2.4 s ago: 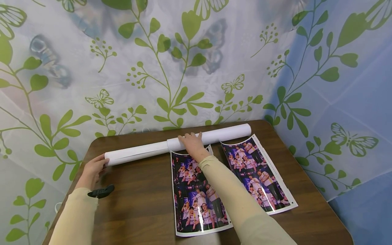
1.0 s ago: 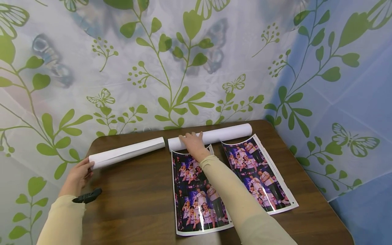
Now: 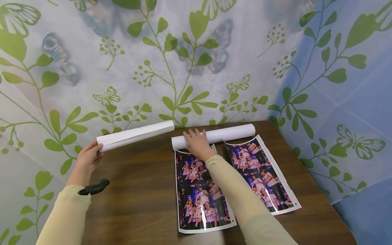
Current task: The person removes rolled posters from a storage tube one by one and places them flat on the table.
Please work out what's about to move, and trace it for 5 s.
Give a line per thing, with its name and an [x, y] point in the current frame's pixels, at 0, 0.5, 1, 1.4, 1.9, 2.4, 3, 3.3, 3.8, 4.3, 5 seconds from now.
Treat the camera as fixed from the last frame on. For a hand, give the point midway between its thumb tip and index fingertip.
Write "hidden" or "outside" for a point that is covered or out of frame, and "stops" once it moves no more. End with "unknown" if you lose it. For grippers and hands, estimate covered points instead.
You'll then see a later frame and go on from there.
glossy group photo poster with white back: [136, 135] [143, 132] [158, 132] [164, 136] [168, 143] [168, 144] [163, 144] [162, 146] [162, 147] [160, 156] [138, 176]
left hand: [103, 141] [108, 138] [121, 134] [126, 136] [129, 140] [130, 148] [133, 145] [147, 151] [144, 148] [139, 151] [120, 171]
right hand: [188, 140] [190, 129] [194, 124] [199, 130] [203, 132] [206, 132] [203, 132] [200, 141] [196, 148] [184, 145] [163, 166]

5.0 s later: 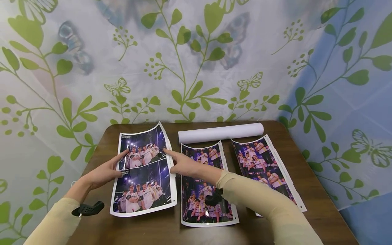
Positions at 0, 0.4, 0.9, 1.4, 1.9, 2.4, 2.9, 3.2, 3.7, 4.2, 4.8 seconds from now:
glossy group photo poster with white back: [145, 168] [140, 177] [140, 180] [138, 181] stops
left hand: [128, 162] [128, 168] [127, 169] [127, 171] [125, 172] [126, 170] [127, 171] [128, 171] [128, 171] [127, 180] [122, 197]
right hand: [169, 160] [164, 170] [167, 173] [165, 174] [168, 176] [166, 168] [167, 168] [168, 168] [170, 177] [158, 196] [156, 206]

